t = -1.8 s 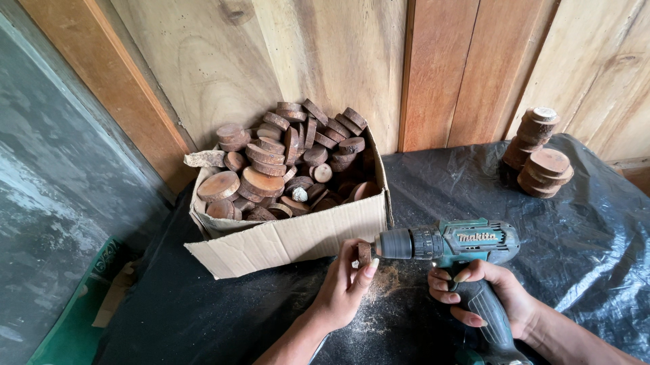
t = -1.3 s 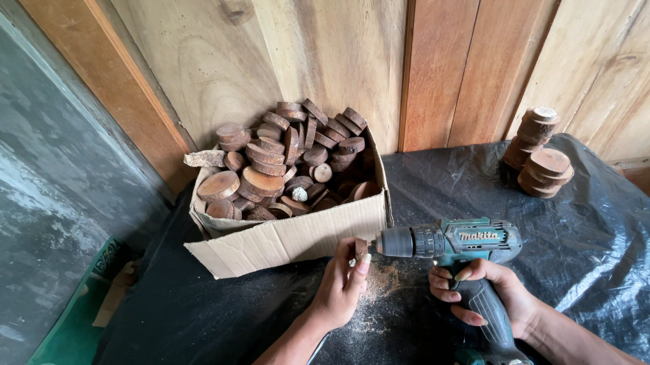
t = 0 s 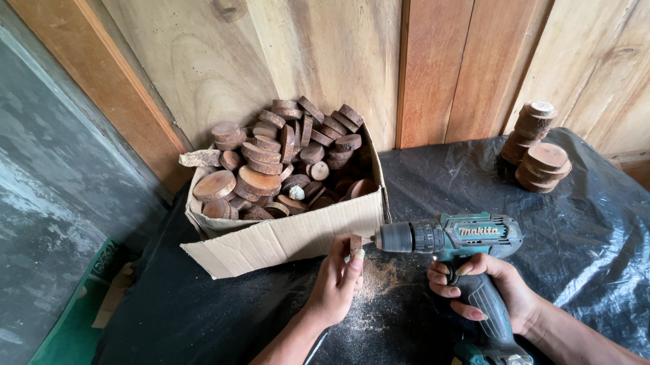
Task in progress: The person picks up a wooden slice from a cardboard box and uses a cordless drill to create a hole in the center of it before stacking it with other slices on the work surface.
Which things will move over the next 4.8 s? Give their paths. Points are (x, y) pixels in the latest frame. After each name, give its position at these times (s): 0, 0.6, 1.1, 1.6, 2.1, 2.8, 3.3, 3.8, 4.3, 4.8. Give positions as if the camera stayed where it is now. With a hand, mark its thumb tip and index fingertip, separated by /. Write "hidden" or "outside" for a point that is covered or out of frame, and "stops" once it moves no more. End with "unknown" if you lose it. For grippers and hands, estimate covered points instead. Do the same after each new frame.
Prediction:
teal Makita cordless drill: (466, 245) (467, 242) (451, 249) (448, 252) (446, 256) (452, 260) (466, 255) stops
round wooden slice with bark edge: (355, 245) (343, 249) (348, 256) (349, 255) (354, 262) (365, 261) (369, 279) (369, 275) (369, 275) (363, 251)
left hand: (360, 257)/(364, 254) (366, 261)/(336, 232) (371, 262)/(342, 232) (371, 262)/(342, 233) (372, 274)/(355, 245) (345, 247)/(389, 243) (353, 261)/(384, 281) (396, 289)/(370, 251) (396, 288)/(368, 252) (355, 262)/(378, 247)
right hand: (464, 272)/(447, 274) (463, 267)/(443, 271) (450, 268)/(432, 275) (446, 266)/(430, 279) (443, 267)/(425, 284) (460, 285)/(491, 304) (371, 268)/(379, 274) (388, 264)/(383, 258) (379, 256)/(393, 265) (373, 287)/(370, 240)

